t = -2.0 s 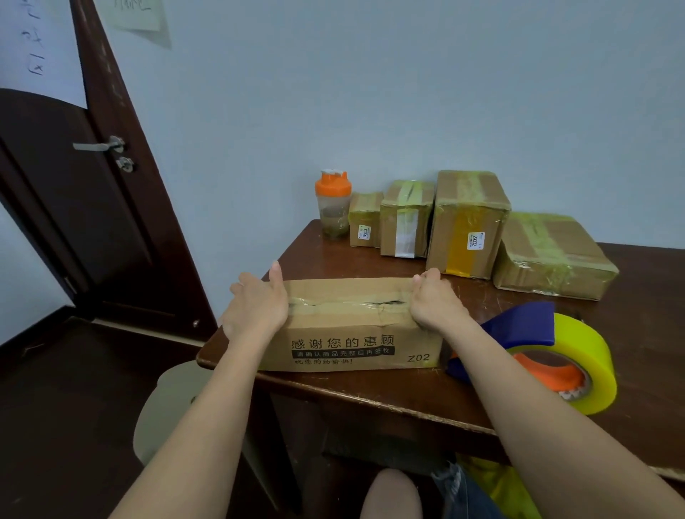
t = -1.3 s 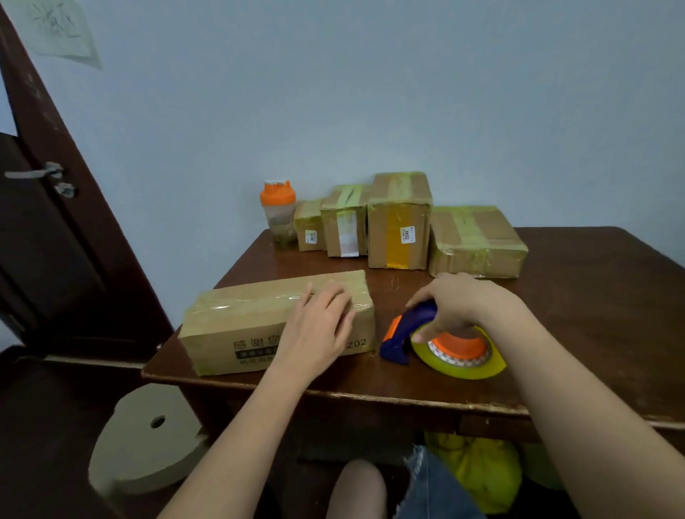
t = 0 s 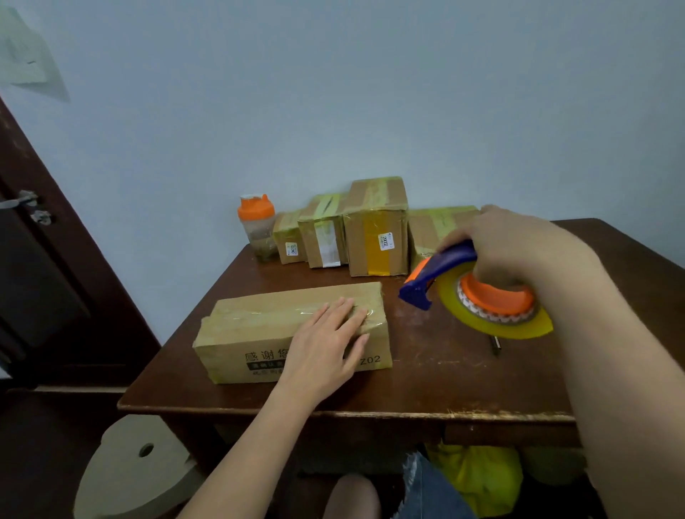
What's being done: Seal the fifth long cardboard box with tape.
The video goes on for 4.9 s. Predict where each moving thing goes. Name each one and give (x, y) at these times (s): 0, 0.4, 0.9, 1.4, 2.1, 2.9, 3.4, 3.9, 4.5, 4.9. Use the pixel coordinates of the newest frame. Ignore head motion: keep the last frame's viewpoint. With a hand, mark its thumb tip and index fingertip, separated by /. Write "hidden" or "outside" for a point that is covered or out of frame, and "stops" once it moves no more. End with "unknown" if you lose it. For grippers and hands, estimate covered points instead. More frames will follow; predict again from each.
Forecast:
long cardboard box with printed text: (291, 334) (313, 334) (320, 341) (320, 341) (320, 341) (320, 341) (323, 341) (310, 341) (314, 336) (316, 336)
blue and orange tape dispenser with yellow tape roll: (482, 291) (443, 252) (353, 243) (319, 279) (312, 277) (307, 286) (306, 290) (309, 290) (302, 286) (321, 284)
left hand: (364, 332)/(362, 308) (359, 295)/(364, 286) (320, 272)/(329, 272) (243, 281)/(251, 282) (211, 297)/(218, 306) (231, 319)/(232, 335) (231, 322)/(219, 314) (242, 328)/(242, 301) (254, 330)/(237, 294) (255, 327)/(243, 296)
right hand: (477, 262)/(426, 248) (445, 224)/(388, 201) (364, 217)/(306, 189) (332, 275)/(284, 237) (313, 258)/(262, 255) (307, 263)/(258, 271) (305, 263)/(258, 277) (304, 286)/(264, 267) (301, 277)/(267, 255) (331, 275)/(289, 250)

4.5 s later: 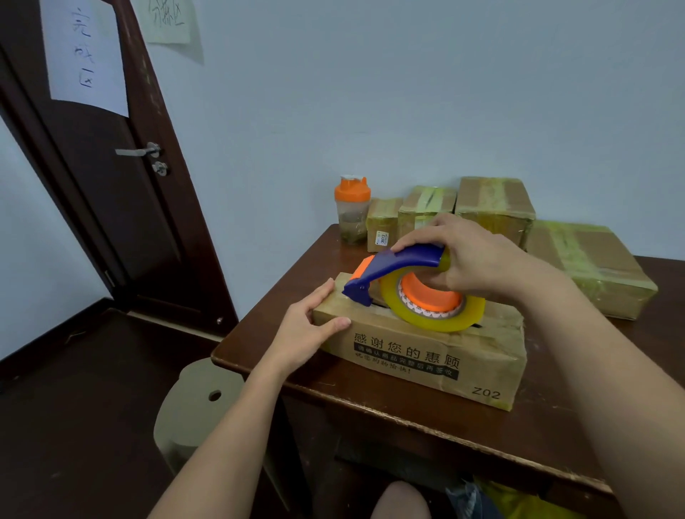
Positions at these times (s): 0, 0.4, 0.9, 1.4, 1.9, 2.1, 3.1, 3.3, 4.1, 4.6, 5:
long cardboard box with printed text: (420, 342) (421, 344) (426, 344) (425, 343) (432, 343) (433, 342) (421, 339) (420, 339) (395, 333) stops
blue and orange tape dispenser with yellow tape roll: (420, 287) (444, 290) (459, 298) (483, 294) (518, 304) (517, 303) (509, 303) (504, 302) (475, 297) (521, 307) (529, 317)
left hand: (349, 318)/(335, 277) (350, 316)/(340, 281) (360, 302)/(339, 277) (344, 298)/(332, 279) (347, 298)/(341, 270) (352, 296)/(347, 270) (428, 328)/(404, 294) (435, 338)/(407, 300) (406, 325)/(374, 281) (409, 325)/(369, 277) (407, 323)/(370, 277)
right hand: (418, 277)/(388, 246) (456, 282)/(417, 246) (465, 291)/(435, 256) (501, 289)/(461, 249) (528, 296)/(493, 255) (523, 295)/(489, 256) (511, 291)/(476, 258) (510, 288)/(468, 261) (488, 293)/(449, 250) (528, 310)/(491, 264) (541, 321)/(509, 274)

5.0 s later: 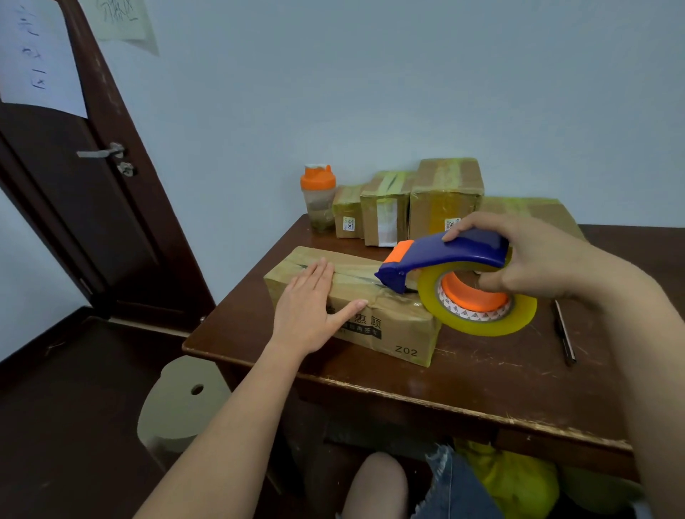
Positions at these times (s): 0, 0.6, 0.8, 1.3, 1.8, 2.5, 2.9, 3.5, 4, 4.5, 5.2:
long cardboard box with printed text: (353, 306) (352, 305) (352, 305) (350, 301) (347, 295) (353, 292) (353, 290) (350, 289) (351, 290) (349, 288) (340, 275)
blue and orange tape dispenser with yellow tape roll: (462, 280) (460, 278) (461, 278) (454, 276) (441, 276) (483, 302) (478, 312) (475, 313) (475, 312) (475, 312) (459, 310)
left hand: (363, 298)/(330, 258) (369, 300)/(359, 271) (379, 304)/(367, 272) (406, 315)/(364, 276) (404, 313)/(352, 262) (406, 311)/(352, 265) (406, 310)/(357, 265) (432, 315)/(387, 261) (427, 309)/(396, 274) (420, 322)/(404, 284) (393, 299)/(389, 267)
right hand: (475, 283)/(442, 242) (464, 272)/(436, 236) (462, 270)/(435, 236) (447, 265)/(426, 235) (451, 269)/(416, 232) (493, 308)/(471, 269) (484, 323)/(484, 277) (490, 325)/(487, 291) (489, 324)/(491, 289) (489, 323)/(491, 290) (466, 324)/(442, 262)

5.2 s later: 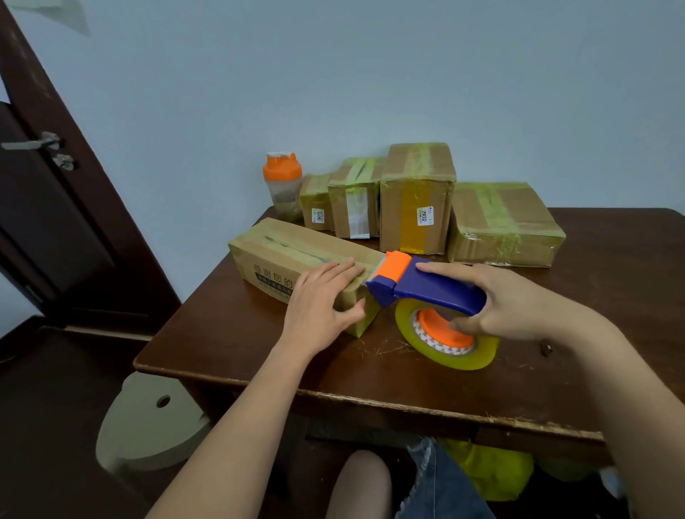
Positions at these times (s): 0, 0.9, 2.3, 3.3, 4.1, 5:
long cardboard box with printed text: (307, 274) (307, 273) (283, 293) (287, 303) (286, 301) (282, 300)
blue and orange tape dispenser with yellow tape roll: (435, 306) (458, 313) (487, 329) (498, 319) stops
left hand: (365, 298)/(360, 262) (366, 298)/(360, 257) (381, 289)/(360, 262) (265, 269)/(236, 251) (234, 273)/(219, 262) (265, 312)/(263, 271)
right hand: (442, 321)/(415, 257) (450, 295)/(400, 267) (469, 317)/(425, 299) (385, 265)/(380, 276) (361, 284)/(387, 250) (280, 315)/(275, 276)

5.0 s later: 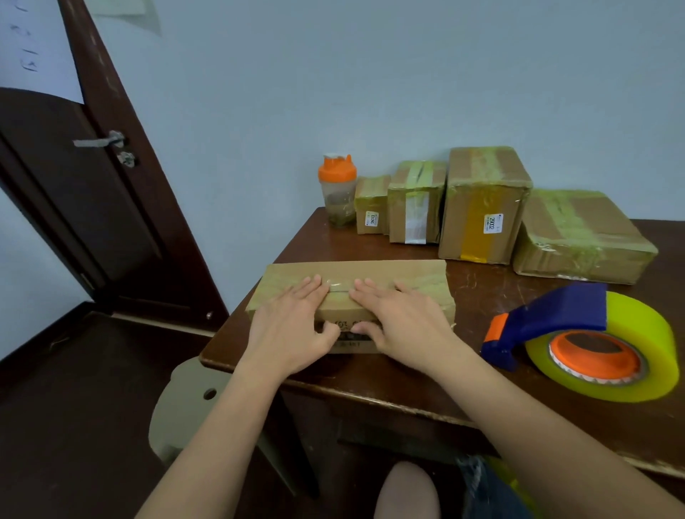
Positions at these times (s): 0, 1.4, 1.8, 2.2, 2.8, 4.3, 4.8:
long cardboard box with printed text: (350, 305) (354, 303) (353, 300) (354, 300) (399, 302) (450, 299) (456, 304)
blue and orange tape dispenser with yellow tape roll: (585, 340) (585, 340) (585, 340) (585, 340) (585, 340) (568, 350) (592, 354)
left hand: (335, 316)/(330, 274) (316, 277)/(283, 263) (275, 277)/(262, 267) (275, 261)/(250, 268) (385, 291)/(350, 269) (427, 284)/(427, 268) (446, 287)/(455, 275)
right hand: (350, 320)/(344, 280) (417, 273)/(427, 263) (422, 276)/(441, 253) (415, 289)/(446, 260) (433, 295)/(436, 285) (541, 354)/(512, 304) (598, 323)/(527, 307)

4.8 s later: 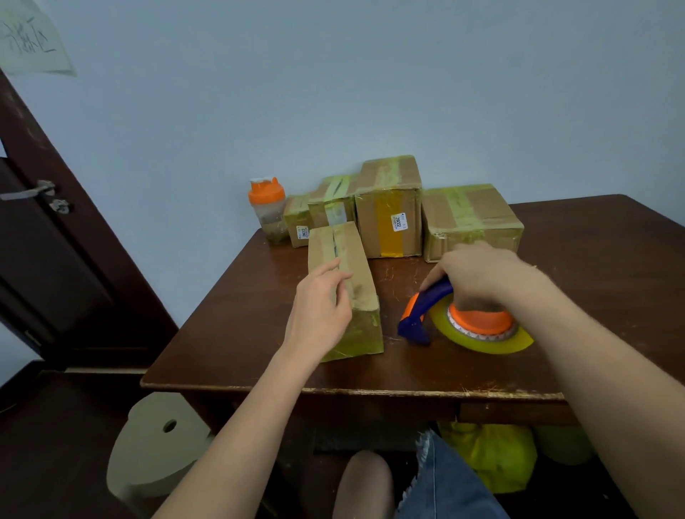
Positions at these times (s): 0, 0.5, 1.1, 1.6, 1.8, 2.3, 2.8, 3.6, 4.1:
blue and orange tape dispenser with yellow tape roll: (468, 316) (478, 279) (458, 282) (444, 287) (445, 288) (440, 293) (440, 294) (448, 311) (470, 305)
left hand: (340, 280)/(350, 269) (373, 274)/(382, 280) (363, 286)/(369, 283) (362, 287)/(365, 289) (367, 299)/(368, 291) (343, 295)/(353, 290) (303, 283)/(312, 282) (350, 254)/(347, 266) (356, 254)/(356, 270)
right hand: (456, 289)/(410, 286) (494, 262)/(431, 237) (468, 265)/(413, 238) (453, 274)/(401, 244) (453, 276)/(402, 244) (454, 285)/(408, 245) (445, 297)/(411, 249) (456, 317)/(426, 271) (477, 318)/(463, 265)

